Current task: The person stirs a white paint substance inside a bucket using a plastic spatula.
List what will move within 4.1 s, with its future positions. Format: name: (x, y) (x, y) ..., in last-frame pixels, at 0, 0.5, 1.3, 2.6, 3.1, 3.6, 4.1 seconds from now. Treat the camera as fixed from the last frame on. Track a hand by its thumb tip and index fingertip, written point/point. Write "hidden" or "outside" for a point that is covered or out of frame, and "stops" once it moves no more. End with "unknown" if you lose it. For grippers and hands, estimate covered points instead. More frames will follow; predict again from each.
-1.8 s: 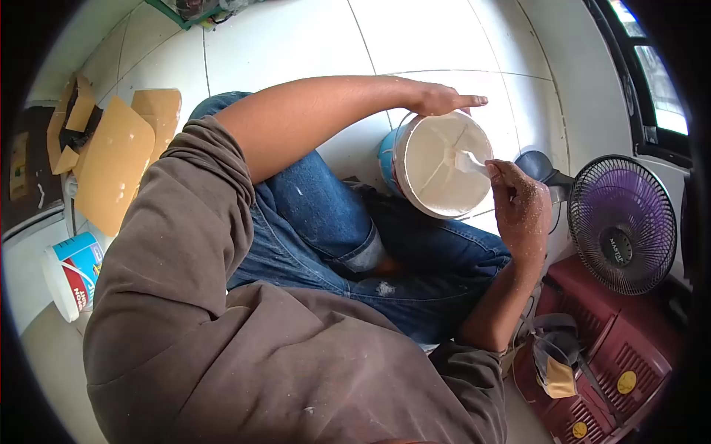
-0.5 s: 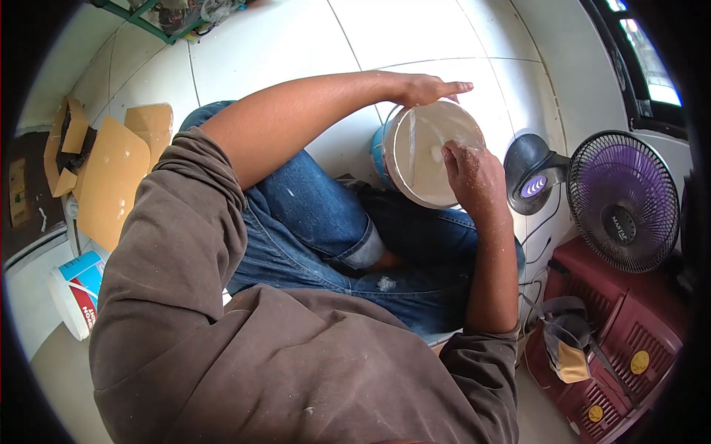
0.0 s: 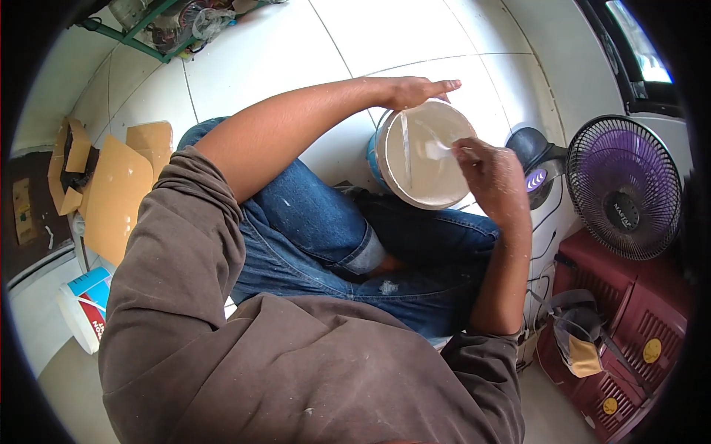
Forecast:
white paint-covered brush (spatula-like): (451, 150) (446, 134) (440, 139) (439, 133) (437, 157) (427, 161) (451, 143)
right hand: (461, 153)/(462, 150) (469, 147)/(466, 134) (459, 152)/(457, 140) (450, 143)/(451, 133) (443, 160)/(441, 155) (431, 165)/(433, 168) (452, 154)/(453, 146)

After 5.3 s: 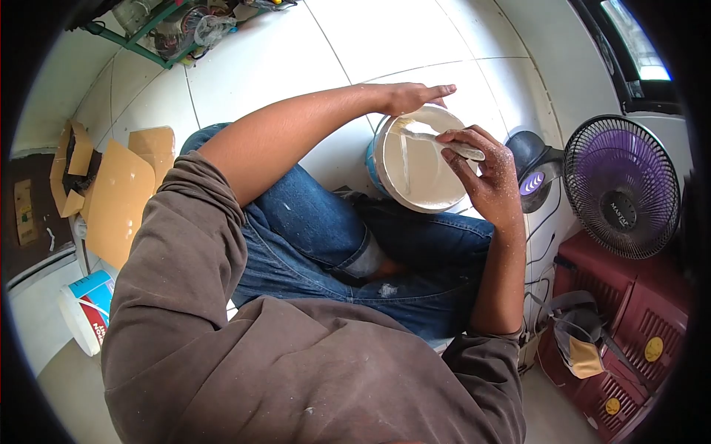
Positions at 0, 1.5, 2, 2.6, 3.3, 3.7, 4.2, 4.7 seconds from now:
white paint-covered brush (spatula-like): (441, 141) (450, 127) (441, 137) (445, 134) (456, 143) (473, 152) (480, 158) (462, 150)
right hand: (447, 154)/(443, 139) (453, 140)/(452, 126) (448, 150)/(446, 133) (451, 148)/(448, 133) (464, 155)/(462, 139) (483, 164)/(479, 149) (493, 167)/(490, 156) (468, 158)/(466, 146)

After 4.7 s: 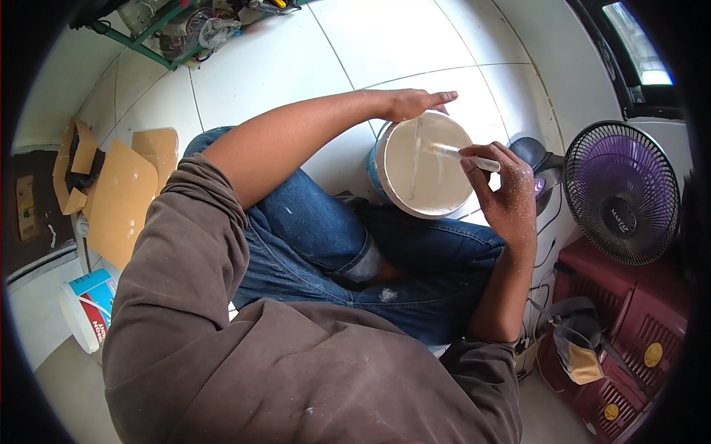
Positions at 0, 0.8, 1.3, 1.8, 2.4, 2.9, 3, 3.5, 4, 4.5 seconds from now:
white paint-covered brush (spatula-like): (462, 157) (451, 139) (446, 139) (457, 145) (442, 160) (457, 135) (457, 134) (451, 149) (433, 178) (448, 165)
left hand: (455, 100)/(447, 119) (455, 98)/(444, 121) (456, 98)/(445, 124) (451, 103)/(445, 114) (455, 97)/(443, 119) (454, 100)/(444, 118) (455, 100)/(444, 118) (449, 113)/(452, 103) (453, 99)/(444, 116) (454, 101)/(446, 114)
right hand: (468, 164)/(466, 153) (455, 153)/(453, 136) (452, 151)/(451, 137) (459, 150)/(462, 141) (445, 161)/(447, 159) (469, 141)/(466, 135) (467, 140)/(465, 134) (460, 148)/(459, 142) (434, 179)/(436, 180) (454, 168)/(451, 163)

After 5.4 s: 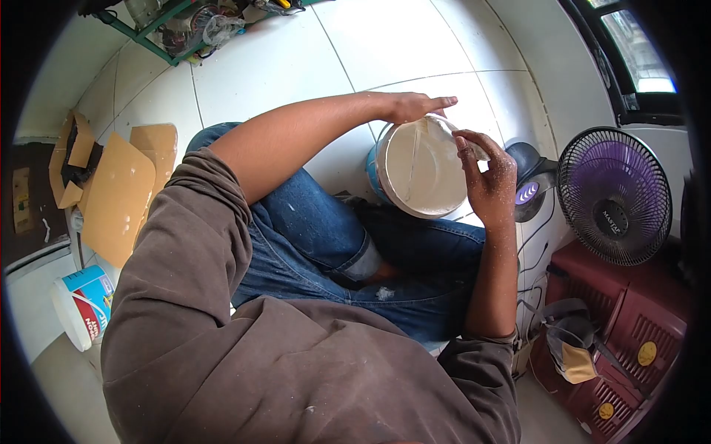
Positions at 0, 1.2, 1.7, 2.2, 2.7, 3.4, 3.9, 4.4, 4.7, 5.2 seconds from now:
white paint-covered brush (spatula-like): (453, 135) (429, 181) (451, 163) (452, 145) (457, 139) (442, 171) (427, 183) (438, 171) (441, 163) (457, 139)
left hand: (444, 121)/(454, 101) (453, 105)/(443, 123) (453, 112)/(447, 115) (443, 123)/(454, 102) (450, 113)/(446, 114) (453, 111)/(446, 115) (456, 102)/(440, 123) (449, 106)/(445, 115) (443, 118)/(452, 100) (455, 107)/(444, 119)
right hand: (462, 144)/(458, 135) (427, 180)/(433, 185) (462, 154)/(459, 153) (463, 145)/(462, 142) (470, 142)/(467, 138) (446, 168)/(446, 169) (425, 183)/(430, 187) (445, 164)/(447, 163) (450, 158)/(451, 155) (468, 144)/(467, 138)

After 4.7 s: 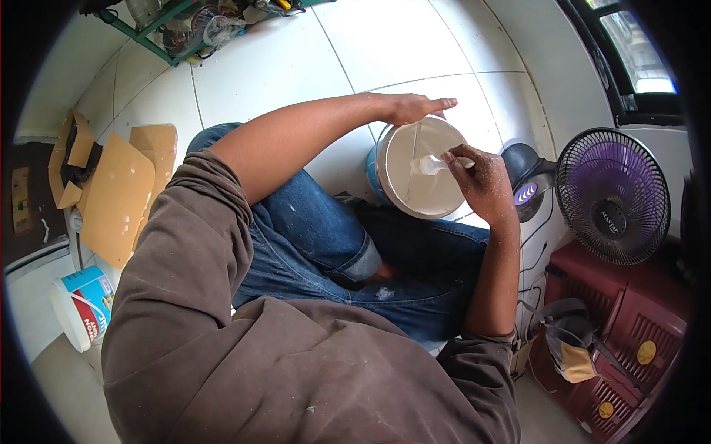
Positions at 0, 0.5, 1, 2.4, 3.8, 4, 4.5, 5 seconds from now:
white paint-covered brush (spatula-like): (441, 164) (457, 140) (443, 166) (448, 155) (440, 164) (437, 167) (451, 141) (449, 142)
left hand: (442, 119)/(451, 101) (454, 108)/(443, 120) unknown
right hand: (449, 159)/(450, 156) (468, 145)/(466, 139) (451, 158)/(451, 157) (446, 152)/(451, 154) (448, 161)/(448, 157) (446, 165)/(447, 159) (463, 147)/(463, 143) (459, 147)/(460, 142)

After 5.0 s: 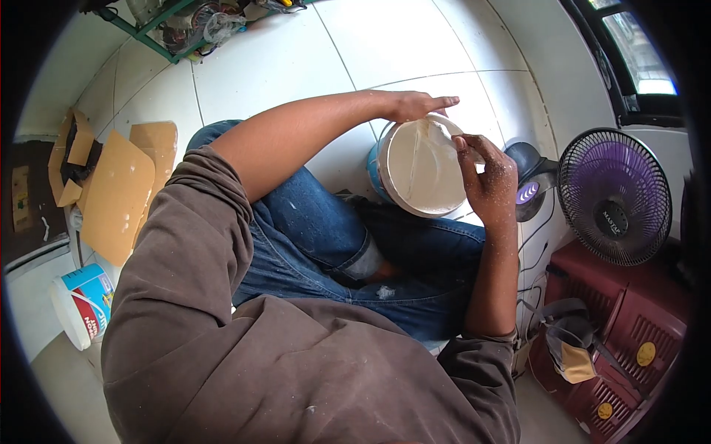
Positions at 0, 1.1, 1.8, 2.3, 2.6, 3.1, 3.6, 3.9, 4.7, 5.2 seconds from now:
white paint-covered brush (spatula-like): (451, 140) (430, 182) (444, 155) (455, 140) (455, 159) (424, 184) (456, 141) (456, 138) (456, 143) (432, 175)
left hand: (448, 119)/(450, 111) (452, 107)/(449, 111) (456, 107)/(445, 118) (449, 119)/(453, 108) (451, 114)/(452, 109) (457, 102)/(443, 123) (458, 107)/(446, 118) (453, 110)/(448, 114) (457, 102)/(442, 119) (459, 104)/(446, 124)
right hand: (461, 145)/(462, 140) (432, 178)/(434, 179) (452, 156)/(452, 151) (466, 144)/(463, 137) (466, 151)/(465, 149) (423, 177)/(427, 180) (468, 140)/(467, 140) (470, 140)/(466, 136) (470, 152)/(467, 144) (431, 176)/(434, 180)

